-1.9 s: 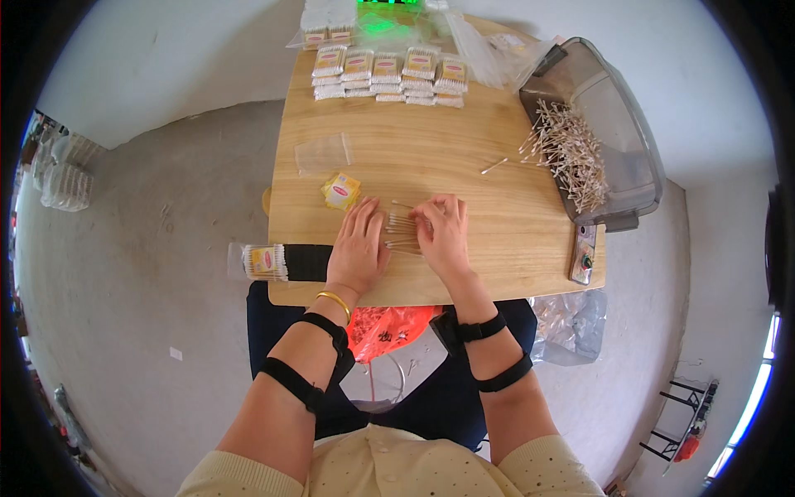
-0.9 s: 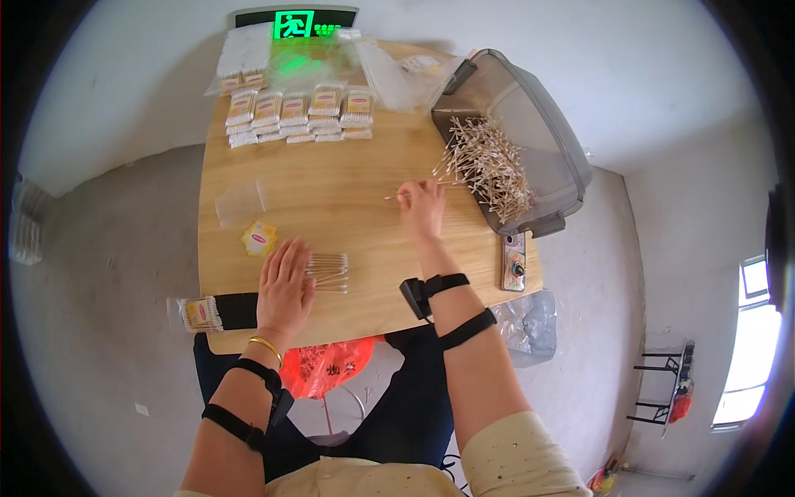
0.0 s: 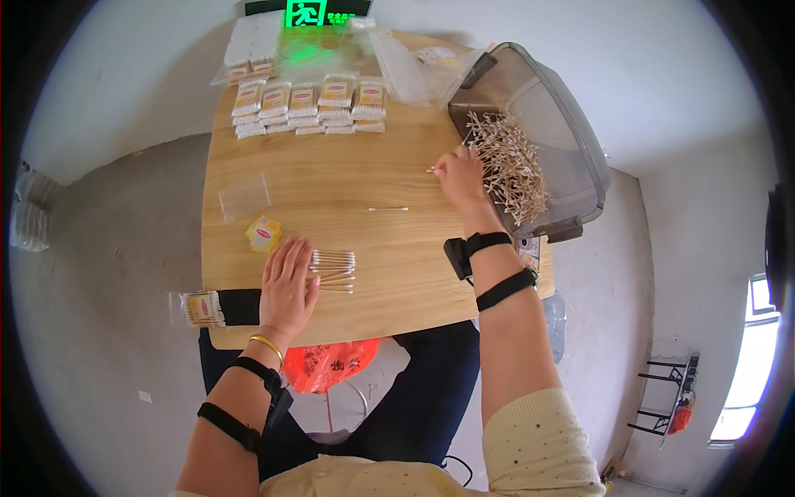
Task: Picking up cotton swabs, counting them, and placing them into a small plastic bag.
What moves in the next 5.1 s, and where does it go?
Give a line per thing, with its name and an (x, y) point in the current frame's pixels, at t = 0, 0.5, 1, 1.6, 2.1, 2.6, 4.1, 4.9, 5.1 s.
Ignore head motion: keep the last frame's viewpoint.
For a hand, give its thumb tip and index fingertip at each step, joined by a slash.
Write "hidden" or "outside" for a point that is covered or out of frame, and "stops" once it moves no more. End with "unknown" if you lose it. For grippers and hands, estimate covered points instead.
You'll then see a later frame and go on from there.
single cotton swab: (437, 169) (397, 200) hidden hidden hidden hidden hidden hidden hidden
left hand: (313, 278)/(309, 244) (318, 277)/(311, 242) (320, 277)/(312, 241) (329, 276)/(308, 239) (333, 279)/(313, 237) (329, 282)/(317, 236) (310, 277)/(311, 247) stops
right hand: (437, 171)/(439, 170) (393, 206)/(397, 200) (342, 243)/(339, 240) (343, 260)/(334, 242) (341, 248)/(341, 222) (370, 270)/(368, 247) (343, 276)/(333, 263) (346, 265)/(337, 254) (347, 261)/(339, 250)

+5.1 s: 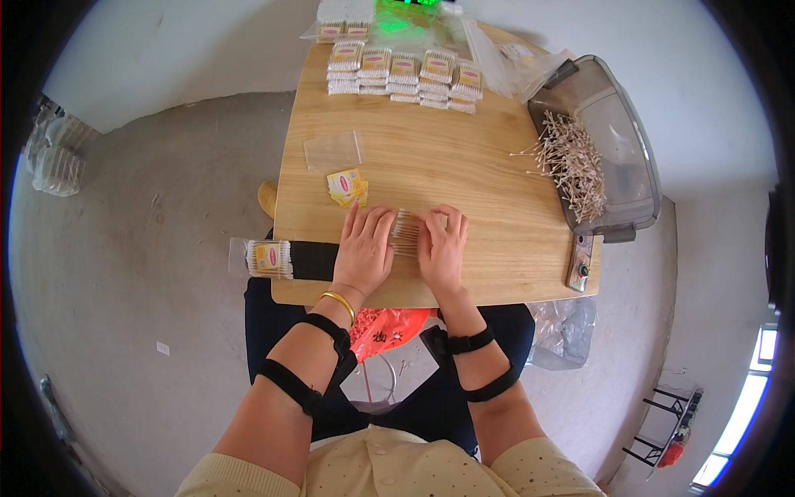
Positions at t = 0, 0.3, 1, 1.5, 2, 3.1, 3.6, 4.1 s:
row of cotton swabs: (405, 234) (406, 232) (407, 237) (411, 240) (416, 241) (404, 241) (351, 251) (314, 256)
left hand: (387, 242)/(393, 211) (386, 242)/(392, 211) (385, 240)/(388, 208) (410, 265)/(387, 212) (417, 259)/(406, 208) (409, 266)/(388, 212) (248, 245)/(221, 222) (250, 224)/(256, 242)
right hand: (424, 230)/(418, 218) (425, 225)/(419, 211) (412, 244)/(421, 216) (413, 264)/(442, 224) (410, 260)/(444, 219) (387, 260)/(422, 221) (339, 269)/(365, 225) (313, 273)/(323, 233)

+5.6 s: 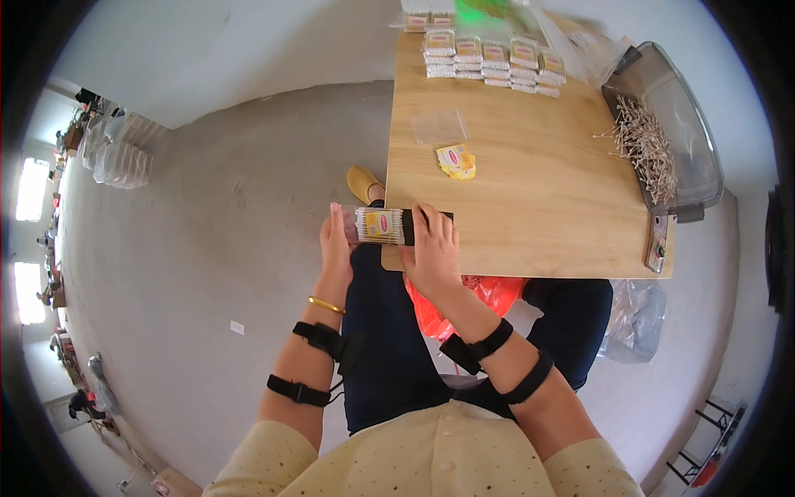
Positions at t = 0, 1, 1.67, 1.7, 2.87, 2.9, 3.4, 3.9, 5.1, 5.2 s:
small clear plastic bag of swabs with yellow label: (376, 225) (364, 221) (322, 222) (325, 223) (530, 391) (531, 393) (541, 377) (513, 303) (499, 266) (498, 265)
left hand: (343, 205)/(353, 216) (371, 216)/(368, 213) (330, 219)/(331, 207) (331, 221)/(334, 209) (510, 364)/(516, 342) (512, 364)/(517, 343) (533, 352)/(528, 343) (503, 284)/(492, 284) (492, 255)/(478, 255) (490, 252)/(475, 251)
right hand: (402, 248)/(416, 205) (397, 238)/(384, 227) (357, 236)/(358, 230) (359, 237)/(359, 232) (565, 351)/(559, 337) (566, 351)/(561, 338) (555, 350)/(558, 341) (532, 276)/(534, 273) (501, 260)/(511, 259) (502, 261)/(511, 260)

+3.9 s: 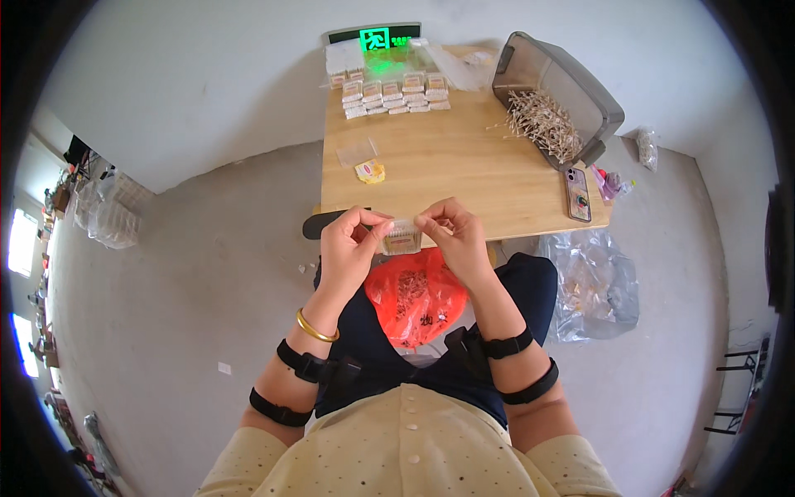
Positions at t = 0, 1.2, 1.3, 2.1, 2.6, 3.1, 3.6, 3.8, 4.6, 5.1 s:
small clear plastic bag of swabs with yellow label: (401, 237) (412, 240) (412, 240) (405, 240) (405, 238) (412, 237) (402, 227) (404, 223) (456, 214) (444, 205)
left hand: (390, 224)/(384, 229) (407, 233)/(394, 234) (404, 231)/(392, 232) (418, 250)/(413, 244) (411, 254)/(413, 242) (406, 251)/(417, 247) (369, 189)/(396, 219) (366, 184)/(396, 210) (359, 229)/(376, 241) (374, 222)/(384, 228)
right hand: (417, 220)/(422, 220) (415, 235)/(425, 235) (416, 237)/(426, 236) (410, 237)/(417, 235) (412, 218)/(423, 228) (429, 203)/(417, 220) (410, 231)/(426, 236) (419, 220)/(435, 232) (448, 202)/(458, 208) (458, 186)/(458, 200)

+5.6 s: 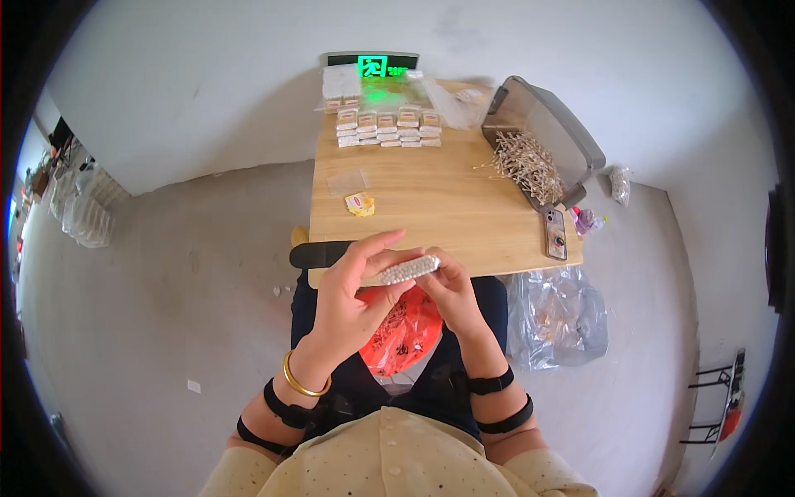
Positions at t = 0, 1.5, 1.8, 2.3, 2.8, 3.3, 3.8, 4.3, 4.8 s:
small clear plastic bag of swabs with yellow label: (411, 268) (445, 340) (447, 352) (446, 382) (439, 383) (429, 375) (439, 378) (420, 362) (426, 335)
left hand: (411, 282)/(396, 234) (435, 357)/(446, 351) (429, 353)/(442, 352) (421, 363)/(435, 367) (413, 391)/(428, 407) (399, 387)/(416, 405) (405, 393)/(420, 409) (422, 367)/(408, 352) (412, 359)/(408, 343)
right hand: (413, 273)/(410, 264) (412, 327)/(410, 315) (413, 338)/(409, 319) (410, 356)/(408, 334) (410, 352)/(402, 325) (421, 366)/(427, 362) (422, 380)/(435, 374) (430, 353)/(455, 332) (443, 338)/(443, 312)

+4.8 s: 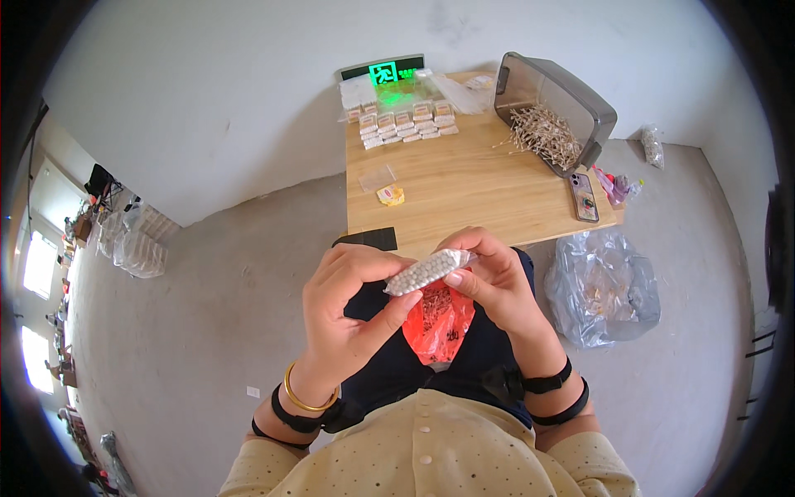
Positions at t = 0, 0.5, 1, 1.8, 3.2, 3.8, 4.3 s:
small clear plastic bag of swabs with yellow label: (426, 271) (434, 281) (431, 291) (431, 291) (414, 266) (418, 232) (390, 163)
left hand: (414, 293)/(403, 272) (414, 296)/(408, 276) (421, 303)/(417, 285) (418, 307)/(405, 285) (400, 268)/(395, 248) (419, 254)/(419, 244) (387, 173)/(379, 170)
right hand: (447, 277)/(443, 253) (445, 282)/(439, 252) (439, 291)/(431, 266) (436, 295)/(428, 270) (451, 250)/(451, 245) (439, 239)/(434, 230) (467, 236)/(461, 238)

